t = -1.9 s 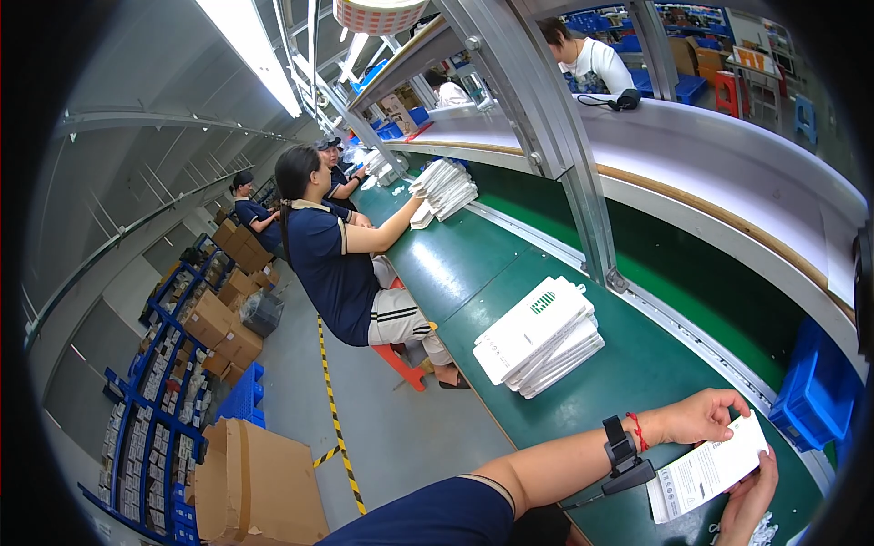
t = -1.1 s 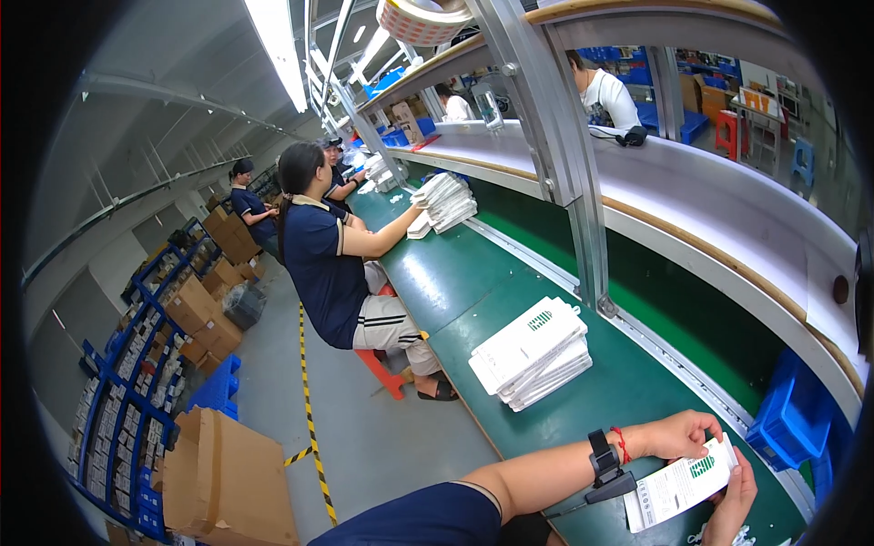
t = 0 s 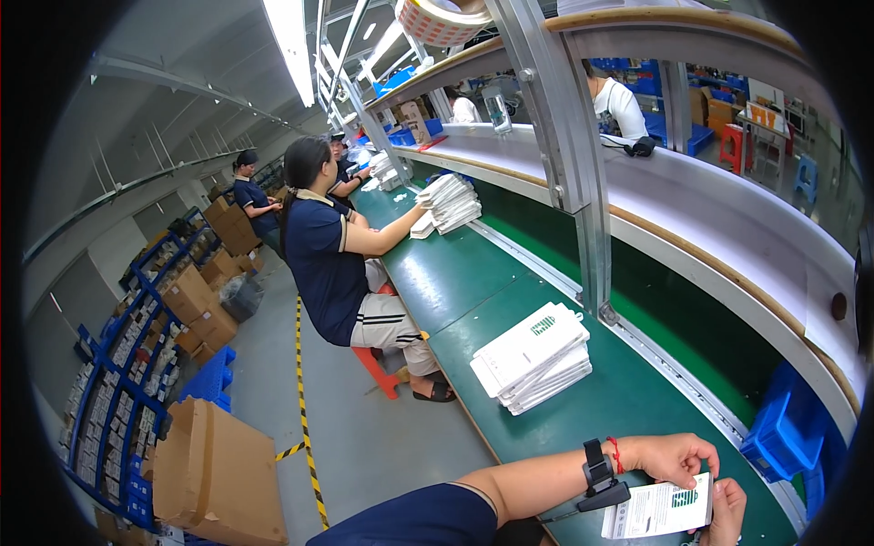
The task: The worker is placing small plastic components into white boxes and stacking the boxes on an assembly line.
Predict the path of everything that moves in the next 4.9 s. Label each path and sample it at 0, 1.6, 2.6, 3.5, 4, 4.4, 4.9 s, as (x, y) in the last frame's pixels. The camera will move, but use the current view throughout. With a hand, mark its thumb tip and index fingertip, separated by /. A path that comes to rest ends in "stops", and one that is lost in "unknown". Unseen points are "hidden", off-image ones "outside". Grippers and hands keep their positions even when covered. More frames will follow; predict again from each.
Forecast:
bundle of flat white boxes: (658, 509) (720, 471) (725, 468) (682, 496) (678, 496) (683, 497) (680, 489)
left hand: (691, 489)/(708, 479) (679, 488)/(722, 428) (688, 488)/(730, 427) (705, 462)/(721, 443) stops

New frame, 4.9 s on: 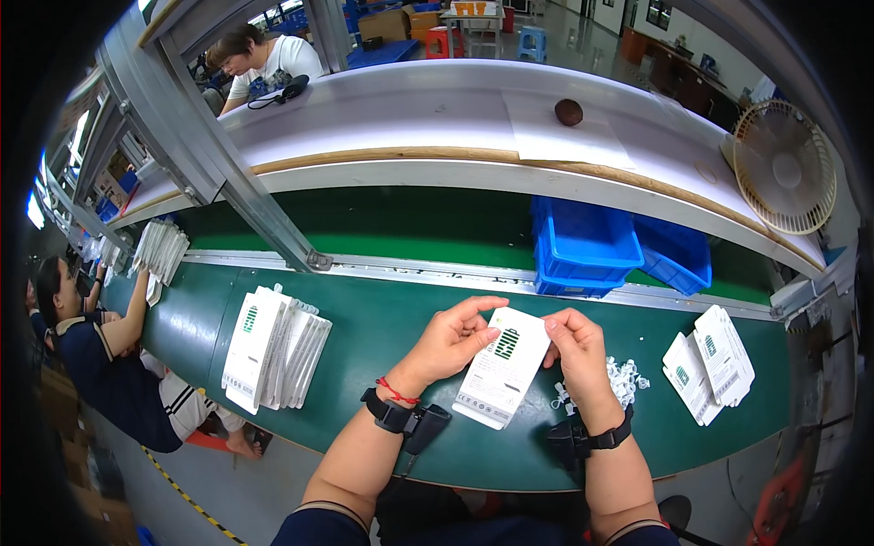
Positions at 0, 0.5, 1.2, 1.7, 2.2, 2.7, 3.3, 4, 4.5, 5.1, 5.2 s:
bundle of flat white boxes: (501, 367) (503, 370) (510, 363) (513, 371) (507, 364) (516, 366) (514, 364) (508, 362) (536, 328) (530, 341) (529, 341)
left hand: (497, 333)/(505, 306) (498, 334)/(505, 309) (506, 325)/(511, 303) (510, 328)/(513, 308) (505, 323)/(508, 305) (509, 326)/(510, 308) (508, 324)/(508, 307) (500, 320)/(504, 302) (513, 324)/(519, 294) (507, 310)/(511, 282) (507, 312)/(512, 285)
right hand: (550, 320)/(541, 329) (548, 325)/(540, 326) (555, 318)/(549, 308) (561, 324)/(551, 323) (558, 319)/(550, 320) (547, 324)/(542, 313) (546, 323)/(540, 310) (534, 331)/(538, 306) (565, 311)/(576, 289) (559, 307)/(562, 291) (557, 307)/(559, 291)

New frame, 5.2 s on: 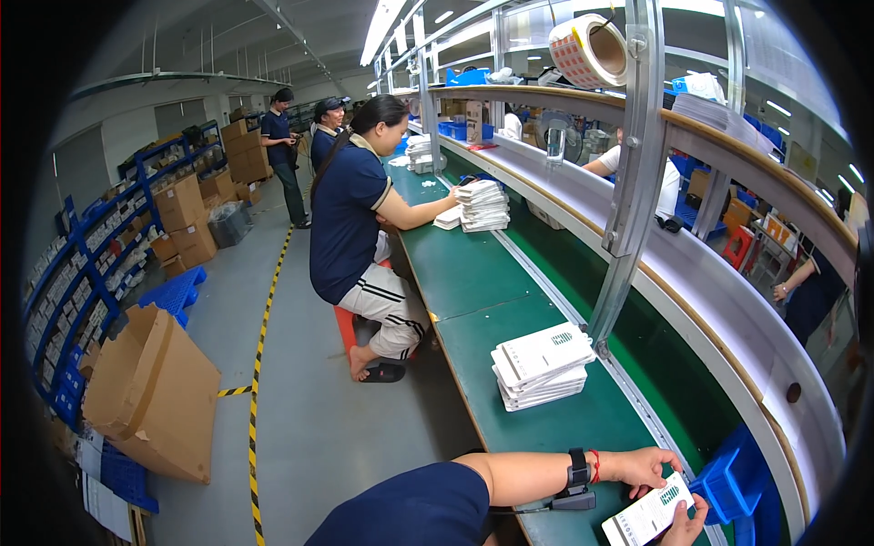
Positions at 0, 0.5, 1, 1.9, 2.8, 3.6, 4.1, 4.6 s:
bundle of flat white boxes: (649, 513) (658, 511) (658, 513) (676, 485) (670, 477) (658, 474) (658, 478) (566, 330)
left hand: (662, 483)/(677, 472) (655, 492)/(673, 478) (625, 516)/(658, 499) (636, 489)/(671, 465) (628, 480)/(671, 454) (650, 480)/(664, 462) (633, 498)/(665, 464) (545, 368)/(561, 322)
right hand: (682, 507)/(691, 499) (684, 513)/(702, 505) (686, 507)/(694, 513) (640, 508)/(706, 501) (632, 508)/(701, 490) (623, 507)/(693, 482) (622, 510)/(687, 475) (629, 501)/(683, 468)

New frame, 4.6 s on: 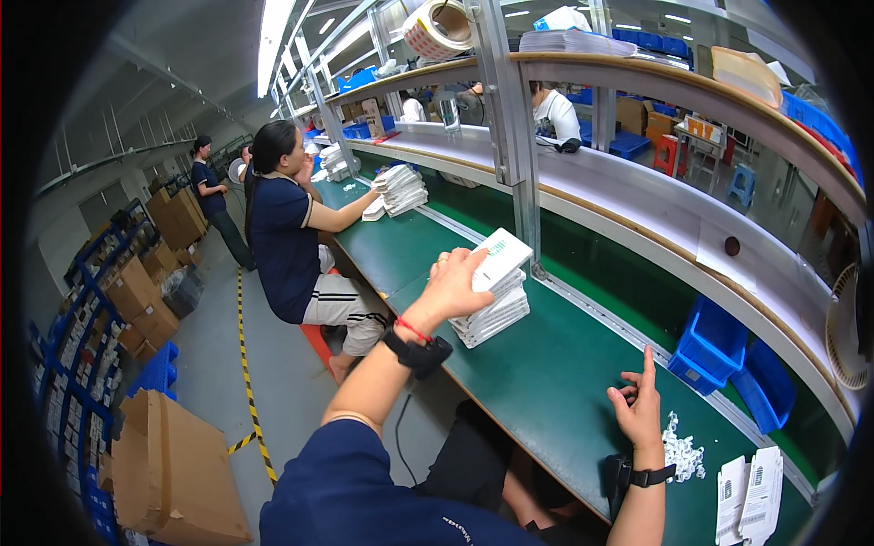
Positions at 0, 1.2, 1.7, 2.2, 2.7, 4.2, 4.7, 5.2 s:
bundle of flat white boxes: (494, 262) (477, 267) stops
pile of small white plastic parts: (680, 453) (680, 453) (680, 453) (680, 453) (680, 453) (630, 405) (635, 412) (635, 412)
left hand: (487, 299)/(487, 256) (501, 327)/(513, 311) (637, 392)/(644, 383) (644, 399)/(643, 402) (638, 394)/(639, 397) (627, 401)/(640, 388) (629, 392)/(637, 386) (632, 391)/(639, 389)
right hand: (614, 395)/(653, 348) (617, 398)/(647, 354) (688, 424)/(703, 411) (687, 440)/(700, 426) (687, 429)/(692, 427) (605, 424)/(640, 387) (656, 450)/(674, 443) (762, 499)/(802, 476)

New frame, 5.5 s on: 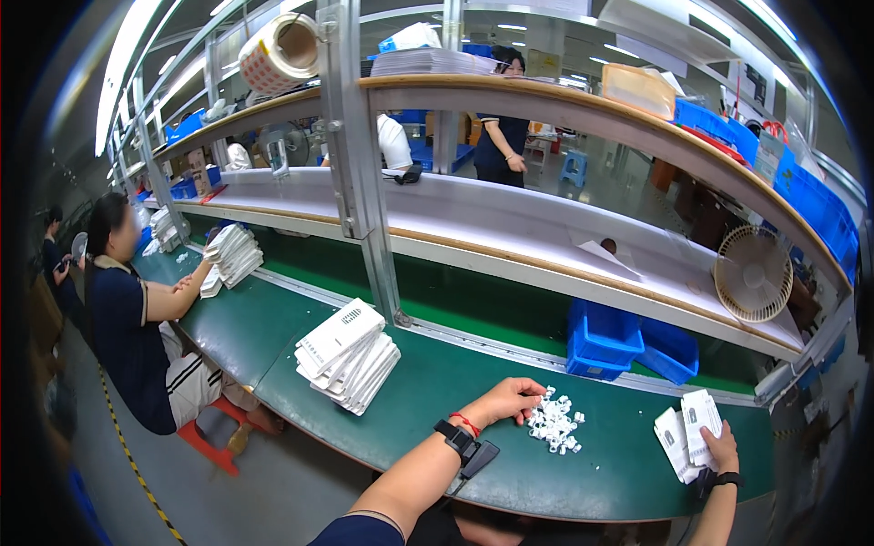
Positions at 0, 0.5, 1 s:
loose pile of flat white box blanks: (690, 434) (670, 429) (679, 432)
right hand: (701, 435)/(725, 419) (644, 440)/(680, 420) (585, 388)/(596, 375)

